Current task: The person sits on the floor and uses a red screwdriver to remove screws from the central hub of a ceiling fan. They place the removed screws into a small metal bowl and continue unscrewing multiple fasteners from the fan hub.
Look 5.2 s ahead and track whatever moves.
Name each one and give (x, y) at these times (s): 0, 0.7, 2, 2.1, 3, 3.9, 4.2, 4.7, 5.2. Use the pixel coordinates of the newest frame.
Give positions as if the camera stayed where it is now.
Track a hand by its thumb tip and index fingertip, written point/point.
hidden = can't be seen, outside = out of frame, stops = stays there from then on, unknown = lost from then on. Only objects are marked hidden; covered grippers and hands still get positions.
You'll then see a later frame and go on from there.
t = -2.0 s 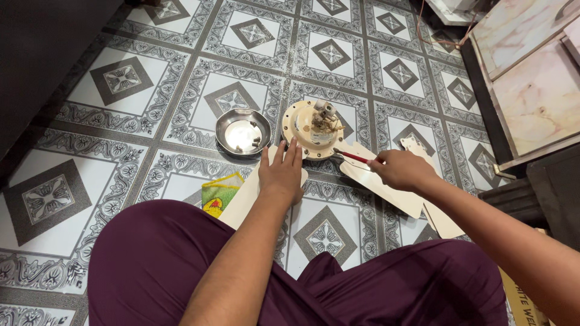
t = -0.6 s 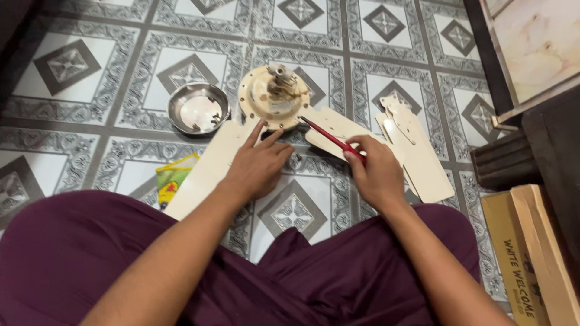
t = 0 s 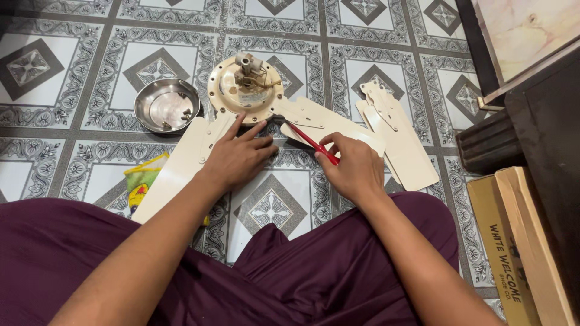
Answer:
red screwdriver: (317, 147) (285, 167) (247, 163) (247, 163) (247, 163) (261, 171) (268, 167) (293, 107) (282, 89)
small metal screw: hidden (245, 145) (157, 82) (159, 88) (190, 95) hidden hidden hidden hidden
left hand: (266, 165)/(274, 149) (240, 150)/(236, 145) (136, 91)/(113, 90) (147, 100)/(144, 108) (156, 78)/(157, 75) (229, 168)/(226, 125) (226, 160)/(226, 124) (227, 141)/(224, 100) (220, 140)/(227, 97)
right hand: (317, 155)/(325, 145) (295, 175)/(300, 170) (159, 86)/(160, 79) (163, 92)/(164, 86) (196, 100)/(195, 95) (270, 182)/(270, 162) (286, 173)/(287, 161) (310, 122)/(312, 112) (301, 102)/(301, 92)

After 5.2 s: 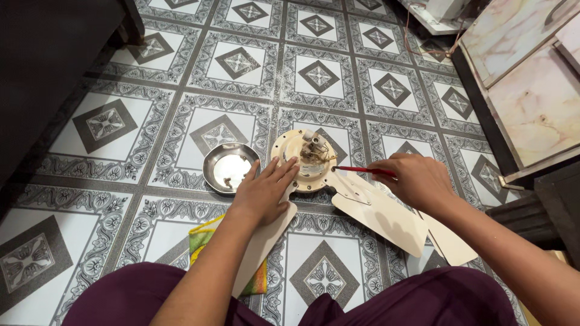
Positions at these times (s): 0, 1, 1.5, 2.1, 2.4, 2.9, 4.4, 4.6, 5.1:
red screwdriver: (370, 170) (357, 162) (360, 163) (362, 164) (357, 162) (353, 164) (354, 159) (354, 157) (360, 158)
right hand: (374, 178)/(371, 168) (355, 159)/(385, 164) (365, 161)/(373, 159) (364, 166)/(378, 163) (365, 162)/(368, 154) (361, 159)/(359, 153) (360, 155)/(360, 152) (359, 141)/(364, 135) (371, 154)/(362, 145)

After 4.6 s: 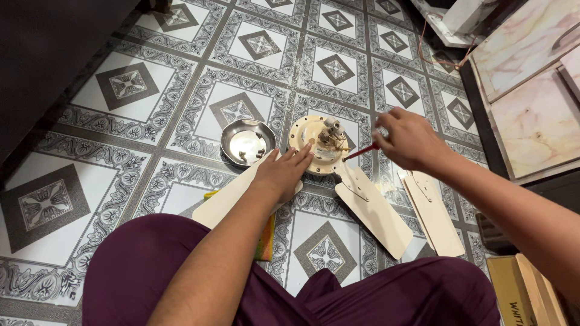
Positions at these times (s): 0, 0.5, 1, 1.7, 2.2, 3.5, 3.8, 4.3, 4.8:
right hand: (377, 134)/(381, 129) (386, 147)/(378, 138) (382, 145)/(373, 140) (388, 148)/(388, 137) (381, 147)/(374, 148) (391, 137)/(392, 135) (392, 138)/(394, 136) (388, 146)/(378, 139) (387, 157)/(387, 146)

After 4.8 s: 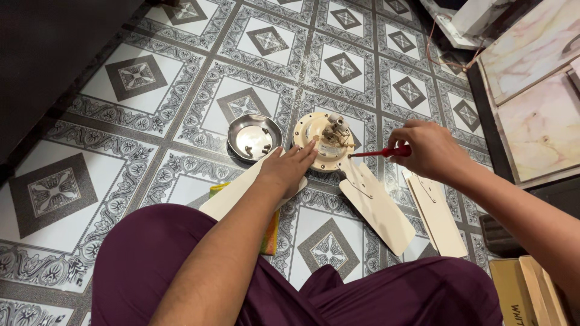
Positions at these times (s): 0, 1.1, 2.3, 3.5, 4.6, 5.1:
red screwdriver: (384, 152) (389, 145) (390, 154) (394, 156) (390, 164) (392, 159)
left hand: (290, 180)/(315, 150) (296, 175)/(316, 148) (295, 176)/(315, 148) (304, 181)/(313, 142) stops
right hand: (392, 157)/(393, 147) (402, 149)/(403, 146) (401, 157)/(409, 156) (406, 159)/(404, 156) (400, 163)/(406, 167) (399, 166)/(398, 158)

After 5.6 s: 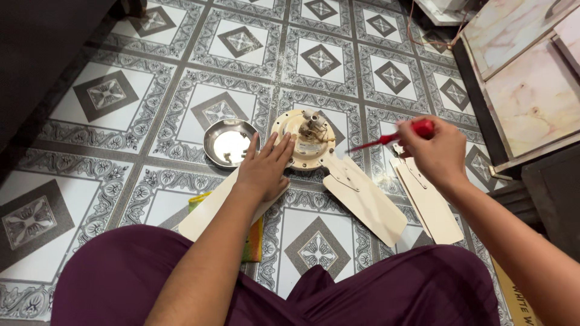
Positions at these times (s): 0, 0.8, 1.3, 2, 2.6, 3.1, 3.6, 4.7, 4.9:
red screwdriver: (388, 139) (365, 133) (361, 132) (368, 137) (370, 147) (364, 158) (369, 158) (366, 157) (359, 156)
right hand: (401, 124)/(403, 129) (380, 115)/(385, 122) (375, 117)/(386, 123) (379, 131)/(378, 125) (379, 149)/(385, 146) (370, 161)/(377, 158) (375, 161)/(379, 159) (368, 160)/(379, 168) (371, 165)/(367, 154)

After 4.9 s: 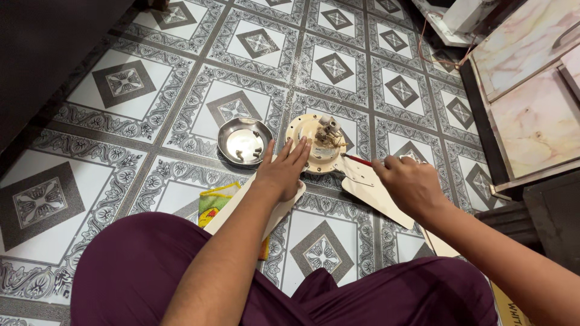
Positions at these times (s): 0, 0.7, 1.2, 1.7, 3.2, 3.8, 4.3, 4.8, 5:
red screwdriver: (372, 165) (375, 169) (386, 176) (412, 172) (412, 179) (418, 192) stops
small metal screw: hidden hidden hidden hidden hidden (405, 168) (383, 161) (302, 139) (272, 140)
left hand: (298, 183)/(308, 145) (296, 183)/(307, 145) (296, 182)/(308, 145) (301, 185)/(318, 150) (381, 173)/(379, 172) (401, 169)/(400, 167) (374, 165)/(377, 162) (267, 141)/(268, 139) (252, 132)/(255, 126)
right hand: (383, 175)/(379, 164) (376, 172)/(383, 177) (400, 181)/(398, 179) (411, 187)/(409, 193) (406, 185)/(409, 176) (413, 177)/(415, 165) (387, 168)/(393, 158) (302, 147)/(304, 136) (272, 146)/(273, 139)

